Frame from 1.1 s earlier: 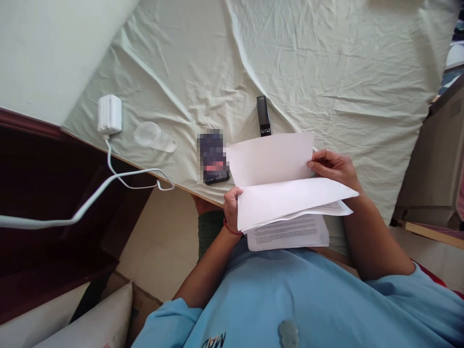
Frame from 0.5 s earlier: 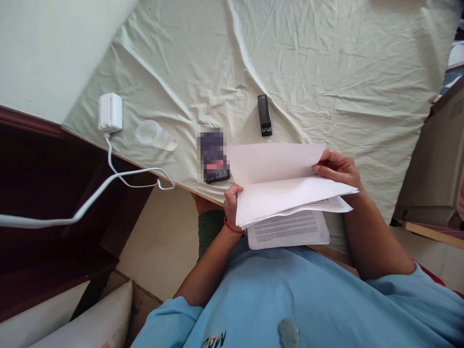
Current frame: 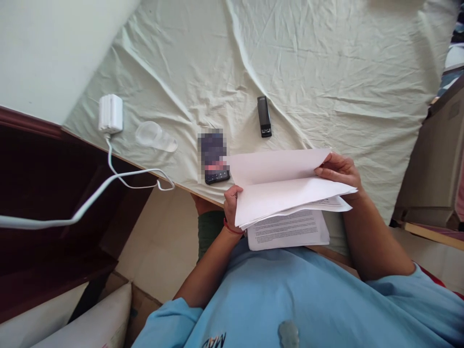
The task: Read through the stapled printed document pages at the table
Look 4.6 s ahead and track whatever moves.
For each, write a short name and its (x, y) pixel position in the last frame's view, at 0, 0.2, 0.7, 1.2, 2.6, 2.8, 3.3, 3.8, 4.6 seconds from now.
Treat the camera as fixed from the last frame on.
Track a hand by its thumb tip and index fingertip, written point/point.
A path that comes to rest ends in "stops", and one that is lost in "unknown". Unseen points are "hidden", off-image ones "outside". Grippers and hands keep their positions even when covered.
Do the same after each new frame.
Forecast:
stack of printed document pages: (286, 199) (285, 198) (285, 205) (284, 199) (287, 202) (285, 204) (285, 206) (287, 207) (297, 178)
left hand: (250, 198)/(236, 191) (250, 194)/(235, 189) (242, 190)/(233, 176) (245, 188)/(239, 183) (264, 176)/(270, 174) (265, 177)/(271, 174) (257, 170)/(267, 171) (252, 161)/(262, 165) unknown
right hand: (314, 169)/(320, 168) (318, 173)/(317, 171) (331, 192)/(325, 194) (330, 171)/(314, 165) (318, 150)/(323, 124) (296, 146)/(279, 127) (266, 152)/(268, 158) (265, 148)/(269, 160) (277, 125)/(278, 130)

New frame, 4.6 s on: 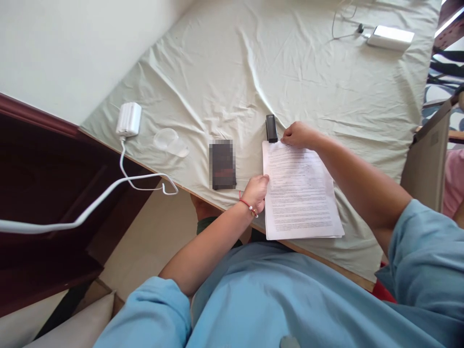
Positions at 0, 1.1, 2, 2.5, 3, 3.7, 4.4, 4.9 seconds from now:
stack of printed document pages: (299, 189) (295, 200) (285, 201) (286, 200) (283, 200) stops
right hand: (283, 141)/(283, 145) (322, 135)/(318, 125) (313, 167)/(307, 166) (313, 166)/(310, 166) (311, 166)/(313, 171) stops

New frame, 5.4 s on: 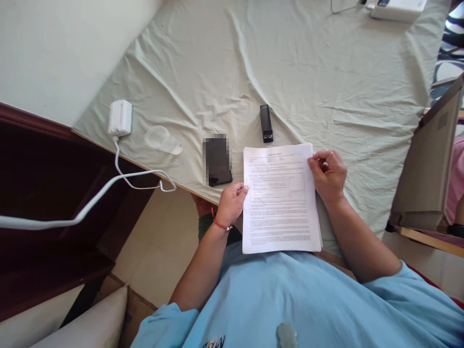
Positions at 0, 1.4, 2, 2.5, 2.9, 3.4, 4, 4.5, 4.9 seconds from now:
left hand: (252, 187)/(252, 192) (252, 192)/(250, 192) (251, 192)/(251, 193) (250, 187)/(251, 193) (252, 186)/(243, 181) (250, 190)/(251, 191) stops
right hand: (310, 160)/(312, 162) (317, 168)/(310, 173) (309, 161)/(312, 165) (315, 161)/(318, 163) (333, 183)/(329, 182) (338, 189)/(325, 194) (310, 158)/(312, 152) (309, 161)/(311, 164) (313, 162)/(317, 161)

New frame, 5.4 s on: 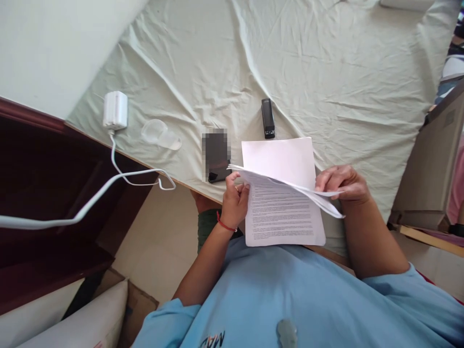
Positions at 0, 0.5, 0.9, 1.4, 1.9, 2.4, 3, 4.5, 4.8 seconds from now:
stack of printed document pages: (282, 192) (282, 194) (282, 193) (282, 193) (283, 193) (282, 191) (279, 197) (285, 203) (281, 215)
left hand: (250, 185)/(242, 177) (250, 193)/(249, 191) (255, 200)/(248, 193) (257, 202)/(249, 193) (256, 200)/(249, 193) (249, 190)/(246, 187) (252, 196)/(248, 189) (247, 188)/(239, 172) (252, 193)/(245, 187)
right hand: (333, 197)/(330, 196) (339, 195)/(330, 202) (320, 152)/(318, 149) (309, 161)/(314, 163) (313, 160)/(315, 160) (325, 171)/(327, 167) (342, 204)/(326, 208) (333, 191)/(328, 192) (345, 208)/(323, 204)

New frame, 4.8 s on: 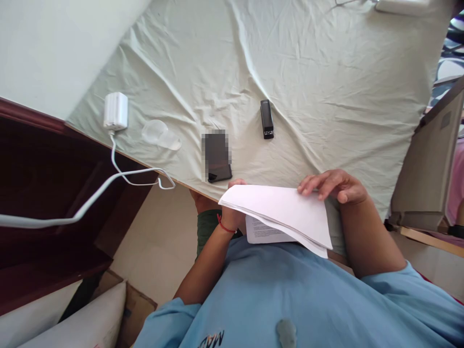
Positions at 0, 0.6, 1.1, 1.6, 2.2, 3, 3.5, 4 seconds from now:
stack of printed document pages: (280, 213) (283, 190) (283, 196) (291, 204) (296, 198) (297, 178) (297, 179) (284, 186)
left hand: (251, 191)/(244, 186) (248, 186)/(248, 184) (253, 179)/(257, 172) (267, 177)/(271, 174) (267, 168)/(272, 170) (270, 161)/(273, 156) (273, 159)/(272, 156) (253, 176)/(257, 175)
right hand: (343, 205)/(321, 201) (314, 162)/(308, 153) (311, 163)/(303, 158) (290, 148)/(271, 129) (284, 141)/(284, 148) (280, 123)/(274, 122) (281, 127)/(266, 128) (321, 153)/(315, 145)

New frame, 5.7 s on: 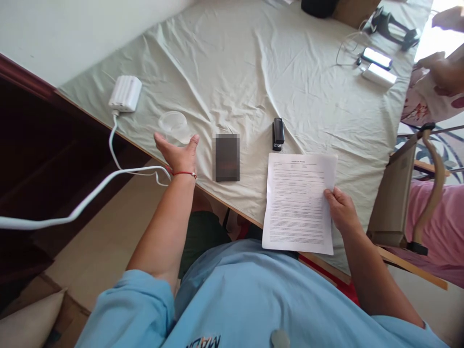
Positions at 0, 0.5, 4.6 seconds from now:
clear plastic cup: (173, 125) (174, 123) (233, 136)
left hand: (195, 141)/(160, 130) (196, 129)/(163, 123) (260, 160)/(236, 128)

